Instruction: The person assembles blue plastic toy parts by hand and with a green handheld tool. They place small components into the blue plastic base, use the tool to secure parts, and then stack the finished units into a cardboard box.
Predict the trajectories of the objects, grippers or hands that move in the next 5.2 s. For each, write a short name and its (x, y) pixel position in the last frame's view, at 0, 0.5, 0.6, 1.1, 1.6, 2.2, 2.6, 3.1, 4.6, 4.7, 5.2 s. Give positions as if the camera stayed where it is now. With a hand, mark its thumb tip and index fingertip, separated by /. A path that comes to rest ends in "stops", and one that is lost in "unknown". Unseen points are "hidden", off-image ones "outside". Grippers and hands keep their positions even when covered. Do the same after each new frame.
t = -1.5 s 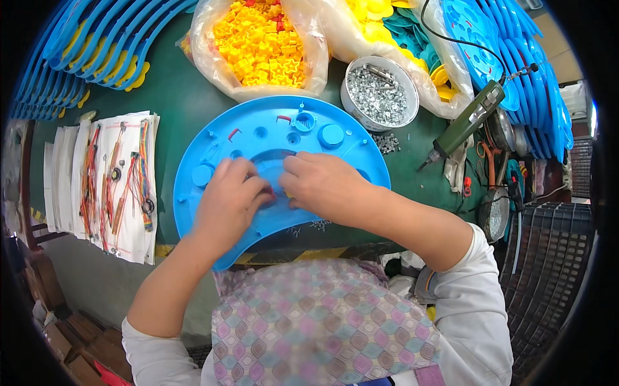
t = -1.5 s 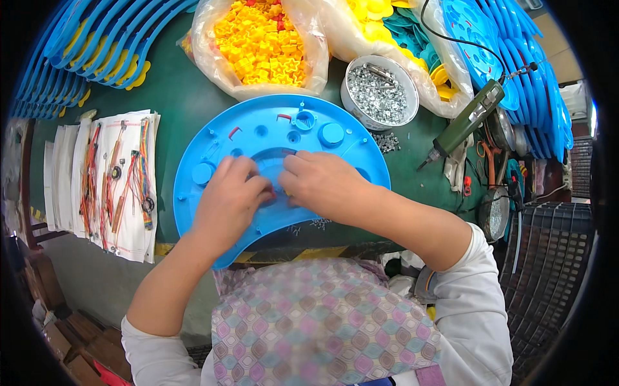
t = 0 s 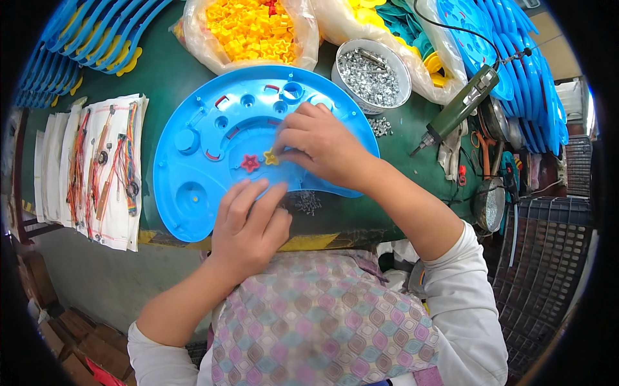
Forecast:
wire harness with brown circuit board and speaker: hidden hidden hidden hidden hidden (105, 187) (112, 198) (165, 211) (265, 160) (267, 160) (270, 157)
green electric screwdriver: (462, 104) (462, 104) (462, 104) (462, 104) (462, 104) (462, 104) (462, 104) (462, 104) (462, 103) (465, 106) (399, 194)
left hand: (277, 214)/(273, 215) (253, 181)/(253, 170) (252, 178)/(252, 168) (242, 168)/(242, 161) (248, 166)/(244, 155) (108, 194)/(104, 187) (97, 212)/(93, 204) (144, 190)/(138, 180) (254, 174)/(255, 158) (253, 174)/(255, 159) (261, 168)/(261, 154)
right hand: (284, 161)/(282, 153) (278, 158)/(278, 153) (277, 156)/(278, 153) (286, 151)/(286, 141) (292, 157)/(293, 146) (250, 169)/(248, 155) (159, 199)/(145, 167) (208, 243)/(194, 215) (464, 104)/(456, 99) (480, 114)/(461, 94) (362, 240)/(328, 104)

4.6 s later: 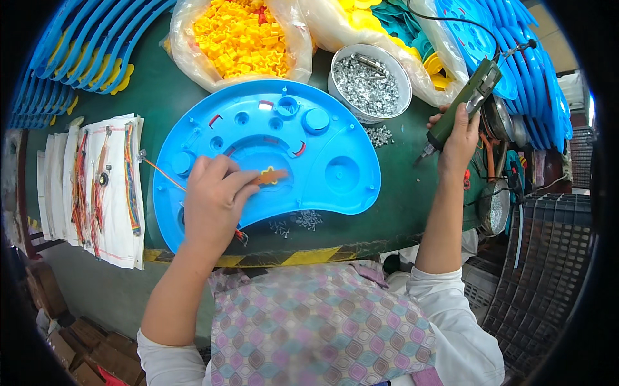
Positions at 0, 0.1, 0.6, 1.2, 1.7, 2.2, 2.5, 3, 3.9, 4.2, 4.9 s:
wire harness with brown circuit board and speaker: (263, 178) (265, 178) (268, 174) (270, 174) (272, 175) (264, 179) (260, 179) (238, 231) (184, 212) (221, 192) (239, 189)
green electric screwdriver: (464, 106) (468, 111) (383, 243) (370, 229) (381, 206) (369, 180) (358, 178) (322, 159) (360, 146) (341, 162) (383, 136)
left hand: (253, 191)/(253, 176) (251, 191)/(252, 177) (260, 185)/(259, 171) (260, 182)/(260, 173) (266, 207)/(265, 189) (260, 192)/(259, 184) (258, 192)/(251, 183) (258, 188)/(253, 182) (273, 183)/(269, 172) (189, 213)/(185, 196) (210, 157)/(219, 155)
right hand: (467, 108)/(458, 102) (484, 119)/(463, 98) (353, 279)/(319, 130) (313, 250)/(312, 164) (418, 239)/(348, 113) (366, 218)/(319, 103) (308, 219)/(296, 105) (259, 207)/(258, 105) (320, 193)/(298, 97) (430, 199)/(298, 101) (412, 129)/(354, 70)

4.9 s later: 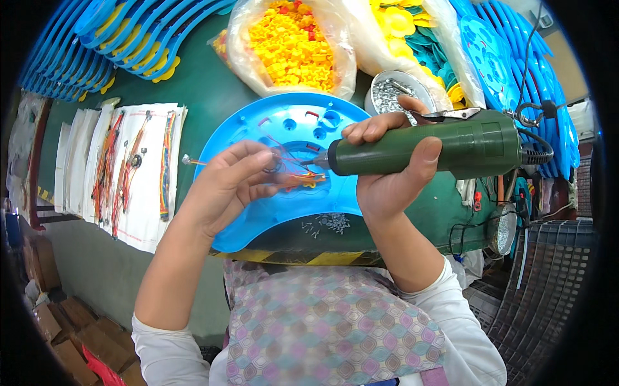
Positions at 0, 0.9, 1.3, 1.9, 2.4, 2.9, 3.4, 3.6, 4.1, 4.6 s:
green electric screwdriver: (426, 147) (489, 161) (498, 169) (500, 178) (489, 188) (484, 191) (471, 183) (471, 164) (502, 179) (490, 167)
left hand: (263, 151)/(269, 152) (324, 128)/(329, 118) (316, 132)/(331, 116) (353, 172)/(360, 160) (367, 196)/(371, 186) (361, 204)/(360, 184) (357, 208)/(355, 196) (357, 207)/(355, 195) (349, 206)/(363, 192) (347, 211)/(360, 195)
right hand: (445, 144)/(400, 95) (511, 159)/(482, 122) (498, 162)/(488, 136) (511, 180)/(492, 141) (517, 206)/(482, 144) (489, 209)/(453, 144) (456, 196)/(431, 147) (445, 186)/(416, 138) (526, 214)/(492, 134) (500, 191)/(465, 130)

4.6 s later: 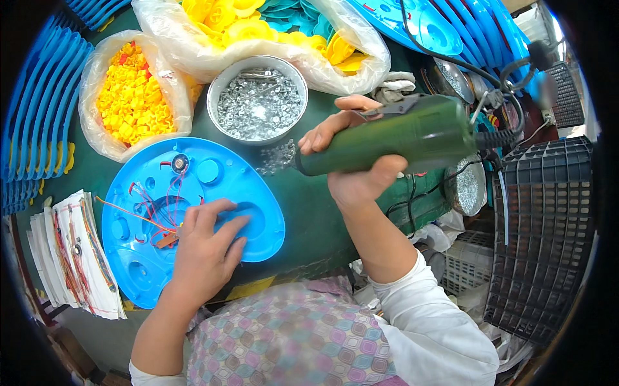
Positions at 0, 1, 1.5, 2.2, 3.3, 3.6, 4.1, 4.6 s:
green electric screwdriver: (389, 137) (410, 193) (177, 290) (100, 293) (175, 240) (427, 175) (367, 80) (378, 71)
left hand: (239, 241)/(244, 221) (255, 194)/(252, 184) (176, 263)/(168, 257) (138, 279)/(125, 276) (151, 279)/(140, 275) (252, 208)/(242, 203) (242, 118)/(249, 113) (252, 119)/(253, 113)
right hand: (411, 176)/(341, 94) (476, 259)/(376, 105) (280, 364)/(125, 223) (104, 338)/(93, 245) (272, 296)/(124, 174) (488, 217)/(398, 91) (362, 82)/(332, 46) (412, 81)/(337, 29)

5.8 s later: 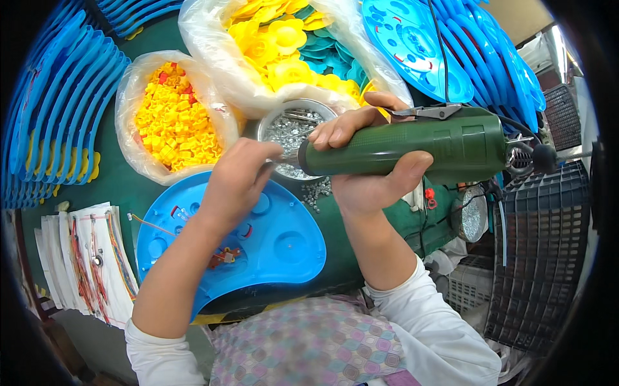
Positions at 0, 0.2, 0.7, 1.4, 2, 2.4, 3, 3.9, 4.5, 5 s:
green electric screwdriver: (404, 147) (423, 152) (423, 162) (326, 170) (286, 151) (266, 131) (243, 128) (244, 165) (230, 159) (247, 149)
left hand: (272, 170)/(278, 152) (284, 162)/(292, 144) (290, 147)/(288, 149) (268, 133)/(267, 127) (231, 204)/(224, 198) (232, 204)/(225, 197) (232, 204)/(225, 197) (228, 208)/(220, 199) (229, 209)/(221, 199) (223, 207)/(216, 195)
right hand: (447, 164)/(368, 86) (456, 176)/(385, 91) (471, 188)/(393, 107) (382, 195)/(300, 114) (305, 172)/(266, 112) (287, 151)/(255, 101) (269, 154)/(240, 116) (349, 187)/(249, 110) (290, 174)/(237, 121) (316, 166)/(249, 106)

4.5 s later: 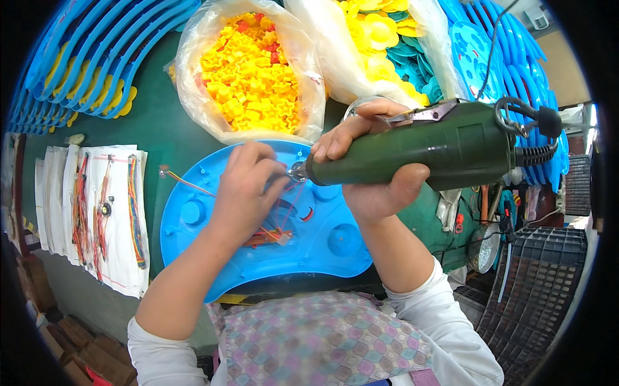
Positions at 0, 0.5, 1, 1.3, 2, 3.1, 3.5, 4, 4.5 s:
green electric screwdriver: (411, 148) (428, 145) (471, 185) (461, 189) stops
left hand: (282, 185)/(279, 173) (277, 182)/(275, 167) (215, 211)/(216, 199) (236, 237)/(232, 230) (243, 213)/(250, 207) (235, 210)/(219, 201) (238, 211)/(229, 198) (258, 199)/(255, 180) (251, 197)/(257, 174)
right hand: (431, 177)/(352, 100) (457, 178)/(368, 90) (480, 173)/(477, 155) (335, 212)/(339, 194) (257, 200)/(244, 197) (242, 198)/(238, 193) (265, 173)/(263, 168) (282, 177)/(275, 169) (295, 187)/(294, 182)

